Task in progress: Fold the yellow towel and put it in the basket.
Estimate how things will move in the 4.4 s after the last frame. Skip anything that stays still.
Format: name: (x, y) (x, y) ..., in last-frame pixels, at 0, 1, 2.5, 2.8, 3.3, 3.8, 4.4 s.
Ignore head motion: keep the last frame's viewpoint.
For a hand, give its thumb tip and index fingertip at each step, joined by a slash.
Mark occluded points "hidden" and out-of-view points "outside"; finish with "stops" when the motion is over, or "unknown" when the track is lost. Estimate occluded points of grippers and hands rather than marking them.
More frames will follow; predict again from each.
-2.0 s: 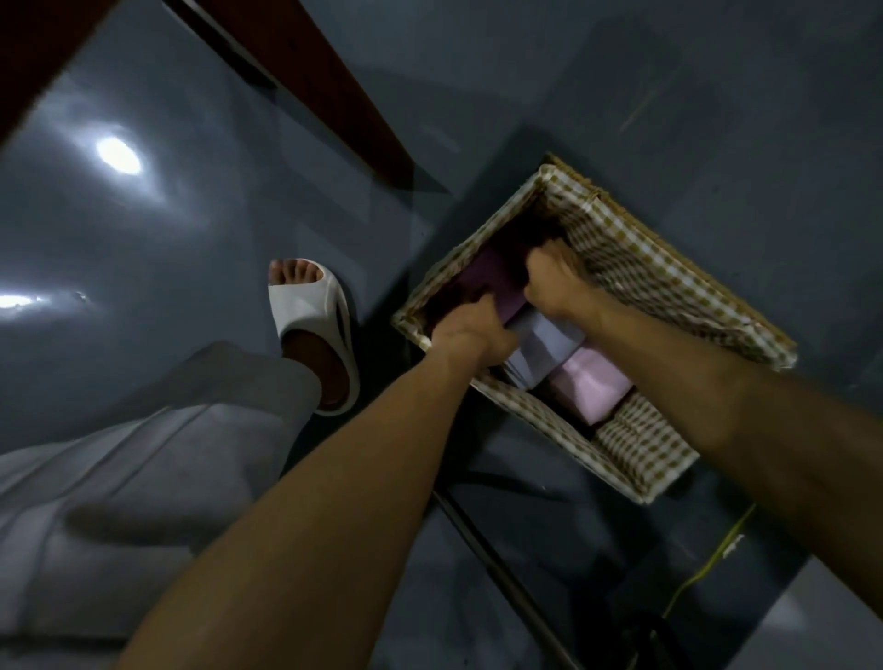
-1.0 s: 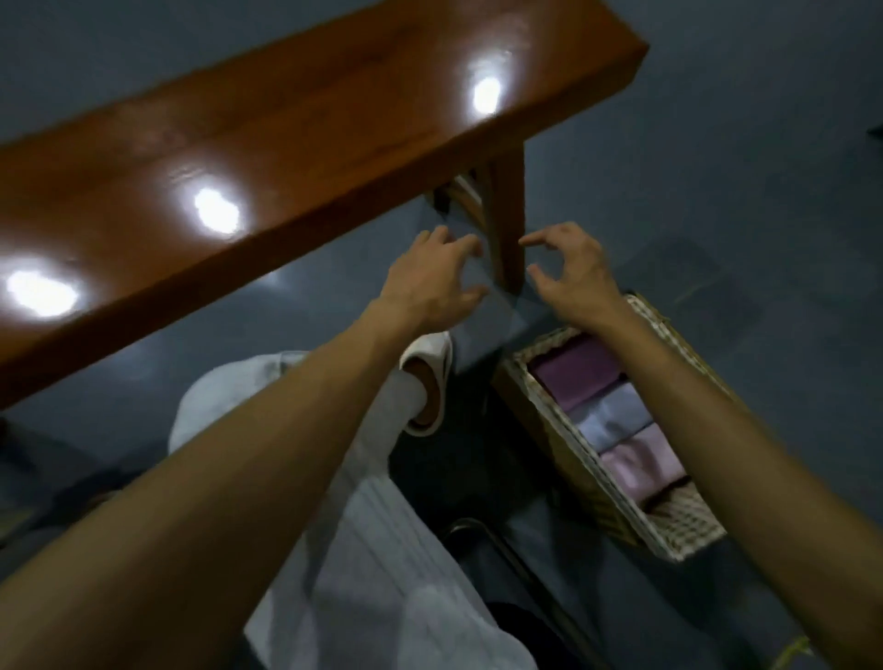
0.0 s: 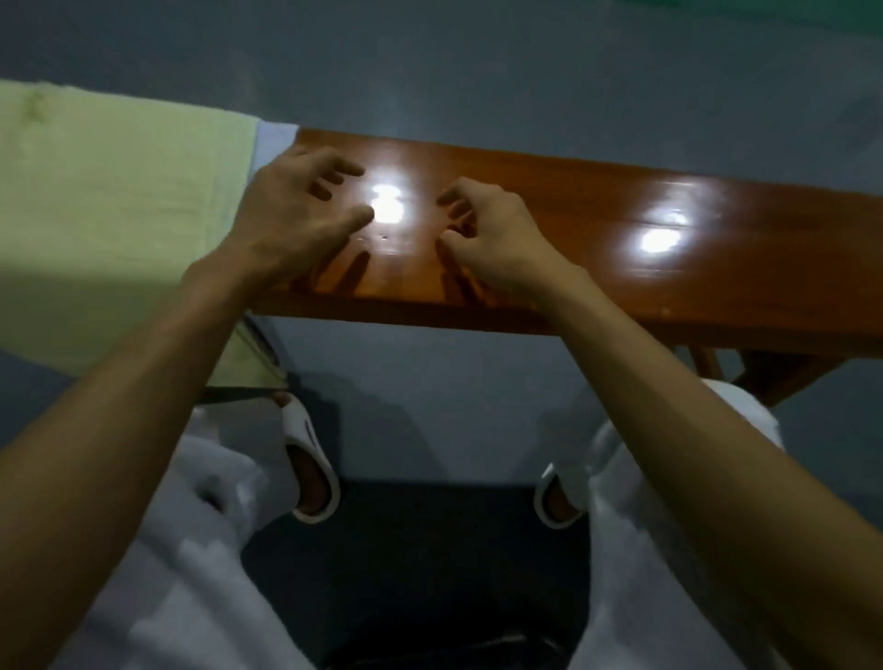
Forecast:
yellow towel: (110, 228) (50, 209) (533, 237) (543, 238) (529, 237) (521, 238) (533, 238)
left hand: (375, 208)/(360, 172) outside (452, 160)/(442, 167) (455, 187)/(432, 182) (374, 214)/(351, 193) (361, 210)/(351, 225) (393, 202)/(384, 177)
right hand: (446, 231)/(439, 199) (174, 183)/(212, 185) (640, 176)/(651, 184) (620, 193)/(643, 184) (643, 233)/(666, 196) (640, 228)/(646, 223) (641, 227)/(642, 208)

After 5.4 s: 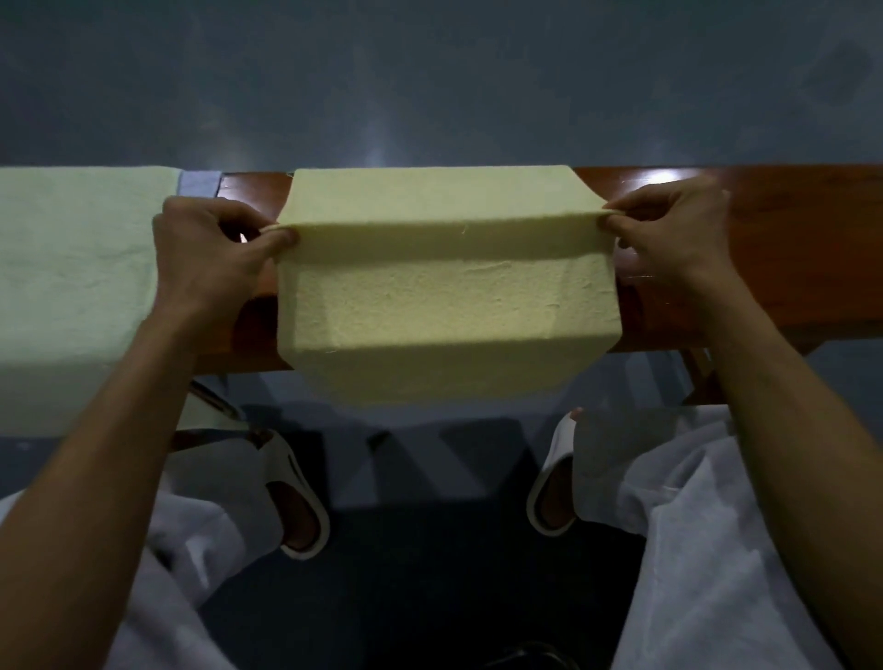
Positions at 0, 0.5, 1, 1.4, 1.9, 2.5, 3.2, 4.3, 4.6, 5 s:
yellow towel: (448, 269) (445, 271) (431, 82) (445, 214) (438, 263) stops
left hand: (296, 227)/(282, 225) (283, 215)/(286, 218) (233, 68)/(241, 61) (300, 255)/(301, 260) (323, 281)/(311, 306) (364, 307)/(342, 270) (419, 251)/(404, 209) (282, 241)/(263, 239) (301, 240)/(282, 251) (291, 226)/(275, 237)
right hand: (605, 214)/(610, 203) (593, 192)/(576, 199) (630, 102)/(613, 94) (601, 237)/(604, 242) (572, 285)/(586, 305) (533, 271)/(557, 273) (430, 260)/(434, 210) (569, 227)/(588, 224) (568, 227)/(579, 232) (572, 194)/(577, 200)

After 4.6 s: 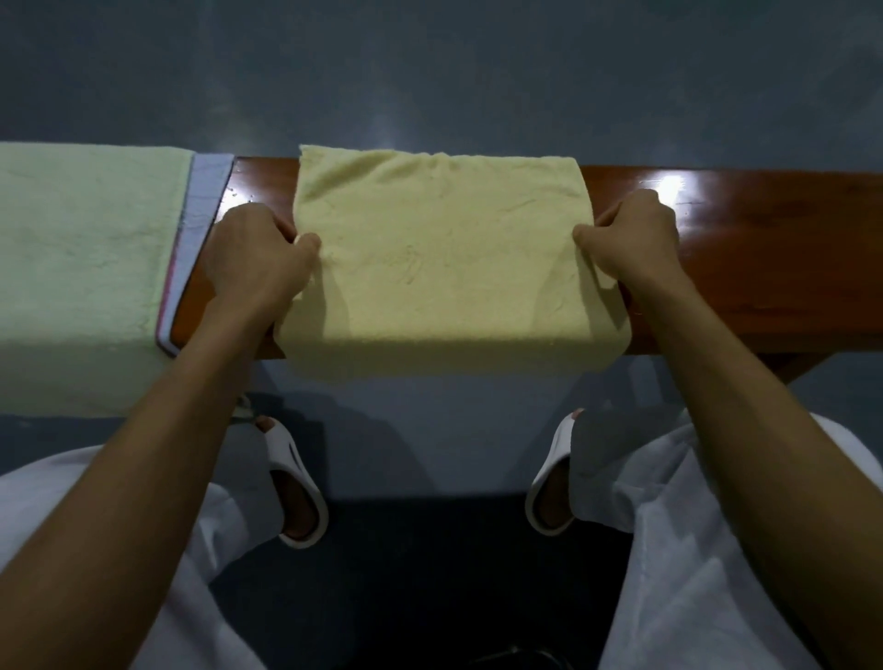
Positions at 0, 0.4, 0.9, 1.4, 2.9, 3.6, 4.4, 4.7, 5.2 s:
yellow towel: (448, 258) (450, 258) (447, 258) (449, 258) (435, 242) (430, 247) (439, 249) (440, 249) (439, 236)
left hand: (314, 228)/(294, 238) (304, 213)/(288, 224) (307, 234)/(286, 215) (298, 237)/(296, 208) (286, 306)/(268, 291) (311, 237)/(284, 205) (313, 225)/(303, 212) (312, 212)/(305, 206) (298, 152)/(299, 158)
right hand: (584, 225)/(595, 231) (590, 192)/(595, 198) (580, 231)/(596, 184) (598, 222)/(599, 199) (600, 295)/(622, 293) (534, 246)/(537, 195) (548, 256)/(570, 239) (559, 234)/(565, 220) (575, 175)/(584, 166)

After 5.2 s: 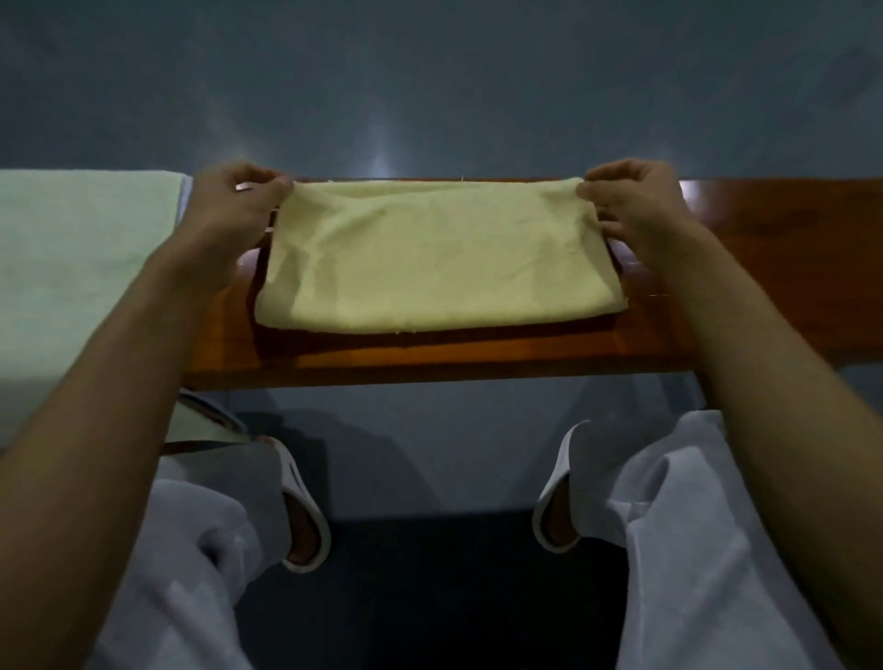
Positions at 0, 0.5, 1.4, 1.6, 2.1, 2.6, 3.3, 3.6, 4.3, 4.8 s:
yellow towel: (439, 256) (437, 254) (445, 281) (448, 281) (472, 277) (497, 271) (441, 278) (445, 277) (450, 276) (455, 274)
left hand: (291, 175)/(292, 180) (442, 251)/(430, 198) (389, 287)/(346, 222) (402, 288)/(368, 223) (452, 279)/(400, 226) (366, 231)/(383, 253) (387, 257)/(391, 222) (384, 247)/(385, 229) (444, 269)/(435, 222) (444, 275)/(413, 218)
right hand: (577, 191)/(586, 181) (437, 260)/(451, 208) (504, 259)/(526, 213) (547, 249)/(595, 212) (597, 229)/(610, 227) (542, 180)/(536, 179) (471, 236)/(494, 210) (505, 220)/(516, 236) (445, 270)/(455, 210) (478, 244)/(496, 191)

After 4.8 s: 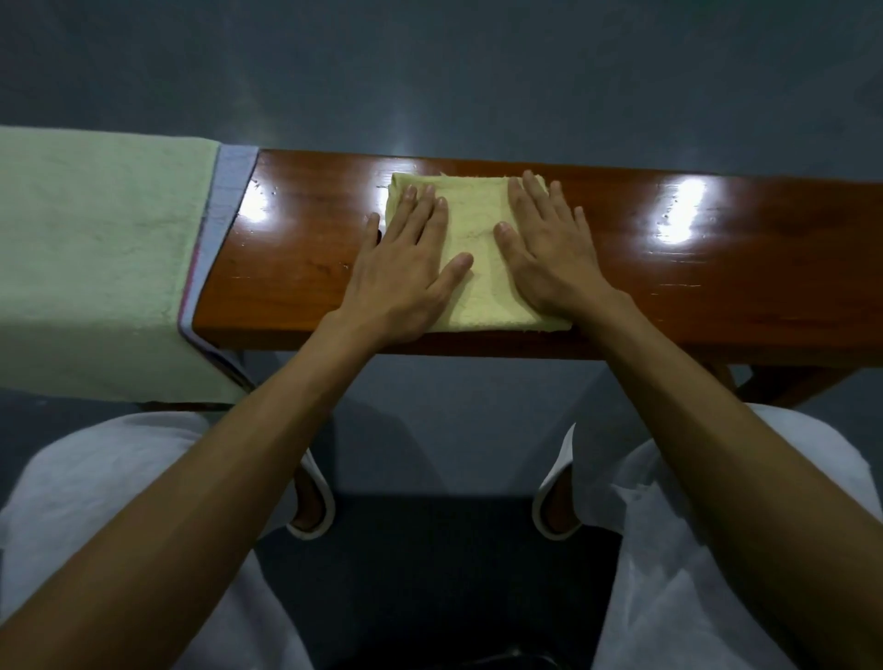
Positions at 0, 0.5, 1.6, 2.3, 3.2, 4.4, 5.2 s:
yellow towel: (475, 253) (469, 250) (467, 267) (481, 262) (455, 241) (482, 246) (500, 265)
left hand: (464, 251)/(437, 195) (436, 282)/(440, 247) (405, 245)/(383, 217) (465, 262)/(464, 223) (410, 238)/(411, 201) (434, 237)/(432, 219) (442, 259)/(451, 236)
right hand: (499, 224)/(520, 174) (504, 283)/(500, 247) (519, 244)/(524, 237) (516, 217)/(526, 244) (508, 237)/(504, 198) (534, 252)/(528, 214) (562, 282)/(548, 236)

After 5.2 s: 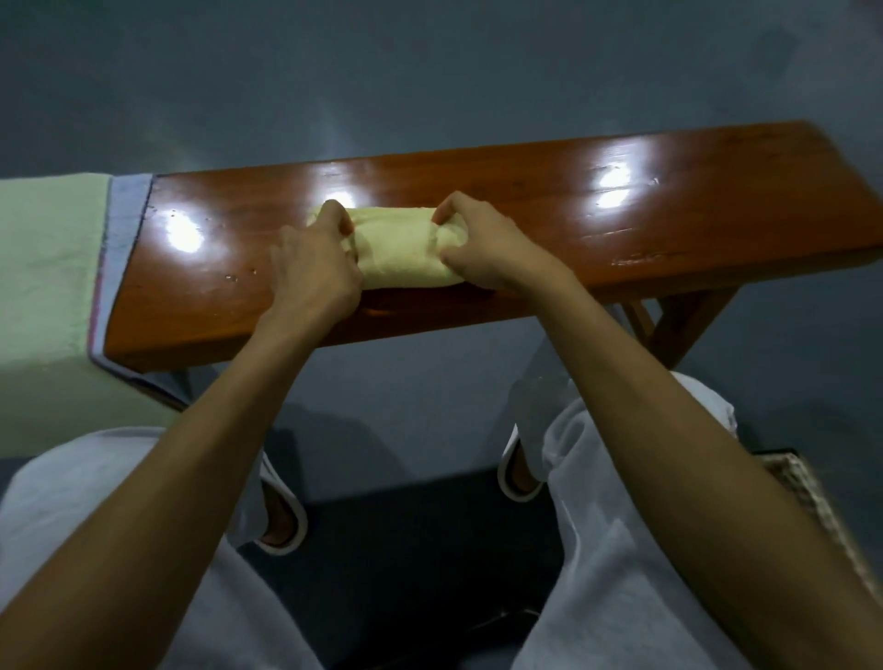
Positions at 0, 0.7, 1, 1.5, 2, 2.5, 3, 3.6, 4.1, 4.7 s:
yellow towel: (396, 247) (552, 248) (644, 258) (815, 341) (870, 451) (789, 569) (758, 564) (740, 565) (755, 565) (767, 578)
left hand: (342, 251)/(347, 228) (475, 256)/(486, 226) (533, 276)/(564, 228) (687, 359)/(708, 308) (759, 461)/(785, 421) (746, 577)/(754, 553) (755, 611)/(719, 566) (713, 626)/(705, 558) (726, 588)/(721, 561) (731, 483)/(720, 444)
right hand: (453, 253)/(433, 214) (587, 243)/(579, 210) (671, 259)/(659, 220) (835, 352)/(810, 303) outside/(868, 424) (818, 598)/(794, 553) (780, 594)/(764, 548) (750, 563)/(755, 543) (747, 574)/(753, 551) (756, 497)/(762, 483)

